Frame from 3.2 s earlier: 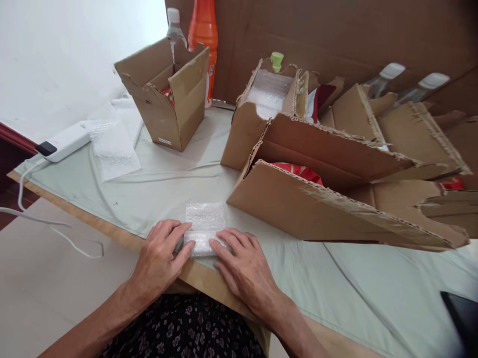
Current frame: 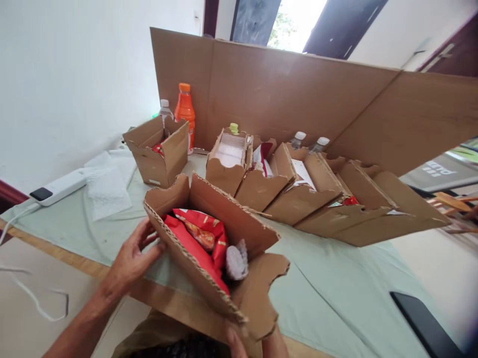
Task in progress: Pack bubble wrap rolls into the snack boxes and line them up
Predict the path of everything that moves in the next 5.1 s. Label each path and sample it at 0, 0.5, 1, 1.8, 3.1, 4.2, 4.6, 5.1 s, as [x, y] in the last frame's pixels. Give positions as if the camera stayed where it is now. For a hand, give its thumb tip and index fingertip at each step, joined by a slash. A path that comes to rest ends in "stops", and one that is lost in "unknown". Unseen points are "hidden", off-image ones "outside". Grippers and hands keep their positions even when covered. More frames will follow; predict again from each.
cardboard box with red snack bags: [211, 254] [192, 227] [183, 193] [187, 170] [195, 154] stops
cardboard box with red and pink snack bags: [159, 151] [159, 151] [159, 151] [159, 151] [159, 151] [157, 195] [207, 246] [250, 211]
bubble wrap strip: [237, 262] [204, 246] [191, 219] hidden hidden hidden hidden hidden
left hand: [170, 238]/[163, 215] [161, 240]/[163, 214] [170, 233]/[168, 204] [175, 198]/[170, 182] [171, 240]/[180, 228] [98, 244]/[80, 223] [148, 274]/[143, 245] [210, 232]/[207, 209]

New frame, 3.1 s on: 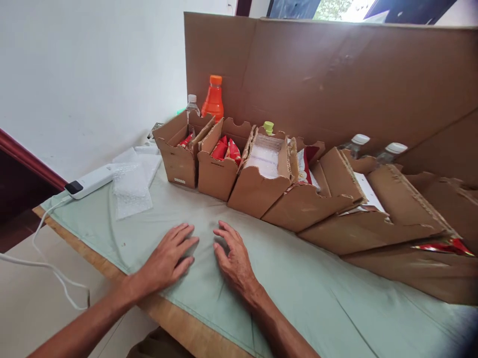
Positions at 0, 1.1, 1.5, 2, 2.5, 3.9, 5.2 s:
cardboard box with red and pink snack bags: [181, 149] [160, 211] [238, 287] [297, 240] [311, 240] [306, 232] [298, 233]
bubble wrap strip: [131, 190] [131, 190] [131, 190] [131, 190] [131, 190] [191, 258] [267, 310]
left hand: [189, 253]/[199, 240] [114, 256]/[98, 230] [162, 299]/[160, 259] [235, 255]/[231, 223] [181, 263]/[189, 251] [223, 326]/[230, 310] [233, 243]/[227, 236]
right hand: [217, 244]/[209, 230] [217, 249]/[209, 250] outside/[305, 296] [317, 285]/[318, 269] [303, 283]/[307, 275] [270, 344]/[274, 292] [319, 286]/[314, 280]

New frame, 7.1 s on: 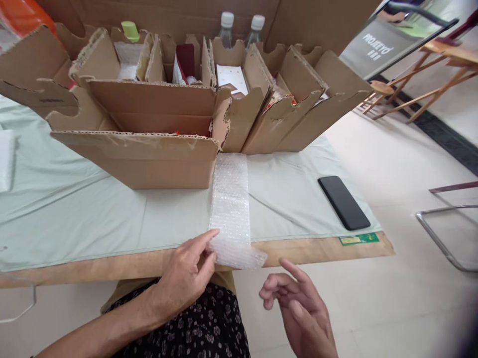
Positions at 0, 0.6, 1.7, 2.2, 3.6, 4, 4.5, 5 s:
bubble wrap strip: [231, 214] [228, 209] [222, 210] [222, 218] [204, 251] [189, 192] [172, 124] [171, 122]
left hand: [210, 252]/[222, 233] [213, 260]/[224, 247] [209, 233]/[213, 221] [210, 230]/[215, 215] [203, 265]/[204, 217] [180, 245]/[173, 209] unknown
right hand: [291, 297]/[277, 265] [246, 255]/[235, 248] [241, 246]/[233, 235] [239, 244]/[235, 230] [230, 264]/[224, 237] unknown

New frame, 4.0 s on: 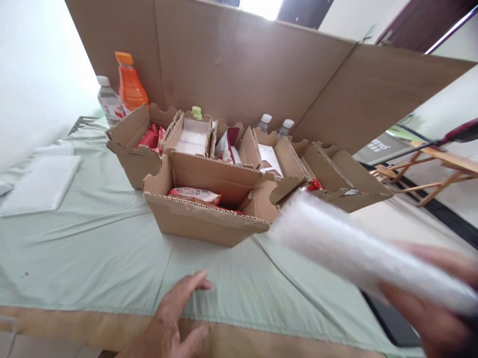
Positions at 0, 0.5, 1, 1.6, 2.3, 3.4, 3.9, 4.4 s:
cardboard box with red and pink snack bags: [209, 202] [209, 202] [209, 202] [253, 250] [208, 201] [215, 201] [181, 242] [71, 227]
bubble wrap strip: [235, 268] [224, 193] [226, 194] [262, 234] [226, 196] [230, 197] [198, 251] [113, 234]

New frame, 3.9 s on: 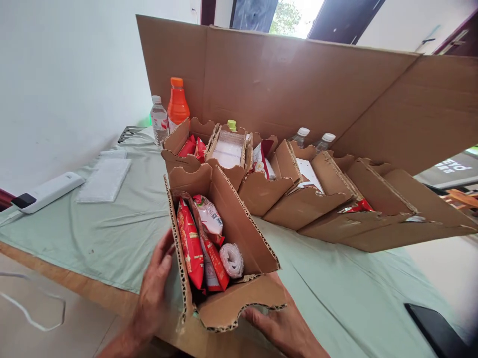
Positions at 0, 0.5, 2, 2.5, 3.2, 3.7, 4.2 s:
cardboard box with red snack bags: [187, 146] [187, 146] [187, 146] [187, 146] [187, 146] [181, 155] [186, 153]
cardboard box with red and pink snack bags: [217, 249] [131, 220] [143, 147] [141, 143] [137, 143] [139, 150] [139, 150]
bubble wrap strip: [232, 261] [161, 231] hidden hidden hidden hidden hidden
right hand: [247, 295]/[251, 260] [165, 256]/[165, 217] [168, 223]/[162, 213] [167, 223]/[161, 216] [171, 224]/[166, 219] [223, 212]/[229, 195] [236, 225]/[237, 208]

